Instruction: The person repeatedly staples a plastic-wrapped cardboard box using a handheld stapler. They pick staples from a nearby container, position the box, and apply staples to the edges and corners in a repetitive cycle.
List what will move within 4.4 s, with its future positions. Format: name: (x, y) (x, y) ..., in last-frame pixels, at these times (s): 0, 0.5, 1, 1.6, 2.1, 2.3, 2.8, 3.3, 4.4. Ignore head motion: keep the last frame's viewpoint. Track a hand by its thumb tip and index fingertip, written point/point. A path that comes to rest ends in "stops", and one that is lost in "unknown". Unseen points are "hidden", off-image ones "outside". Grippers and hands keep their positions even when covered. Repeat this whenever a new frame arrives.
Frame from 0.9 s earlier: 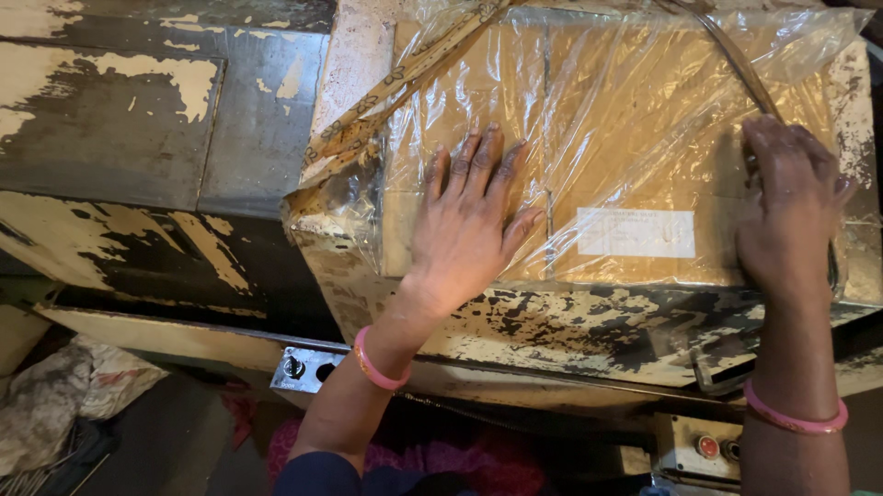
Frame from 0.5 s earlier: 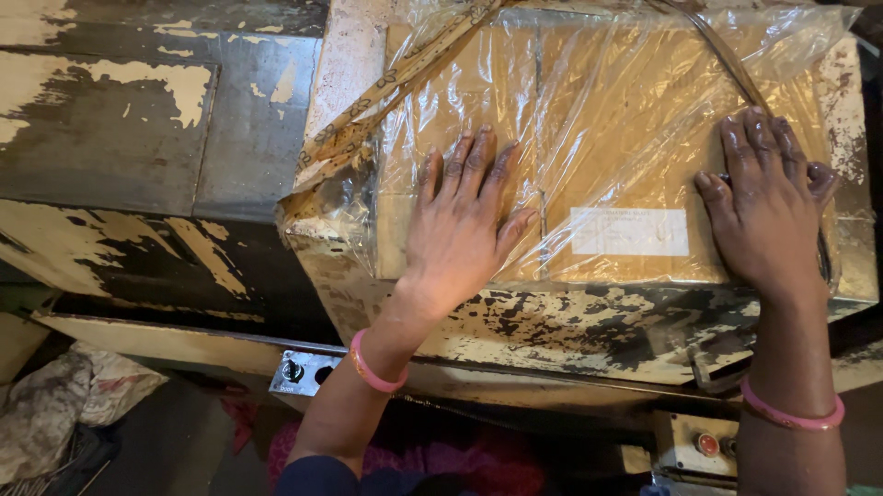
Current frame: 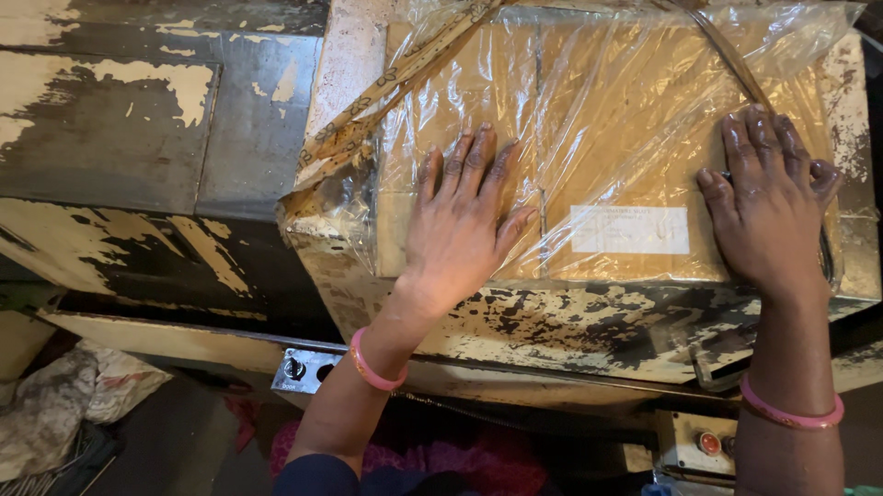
sliding machine door with peeling paint and plastic-wrapped cardboard cover: (581, 218) (581, 218) (581, 218) (581, 218) (581, 218) (581, 218) (581, 218) (515, 229) (254, 234)
small metal pin: hidden hidden (719, 189) (717, 201) (720, 205) (728, 205) (737, 223) (879, 434) (668, 418)
left hand: (530, 209)/(509, 141) (531, 209)/(507, 141) (527, 214)/(503, 147) (520, 216)/(497, 147) (508, 222)/(487, 152) (512, 219)/(490, 151) (524, 241)/(495, 184) (757, 396)/(735, 366) (499, 318)/(501, 339)
right hand: (707, 172)/(734, 122) (707, 174)/(731, 125) (722, 206)/(726, 138) (712, 216)/(731, 158) (740, 222)/(730, 171) (748, 221)/(736, 183) (758, 238)/(765, 220) outside (679, 417)/(671, 413)

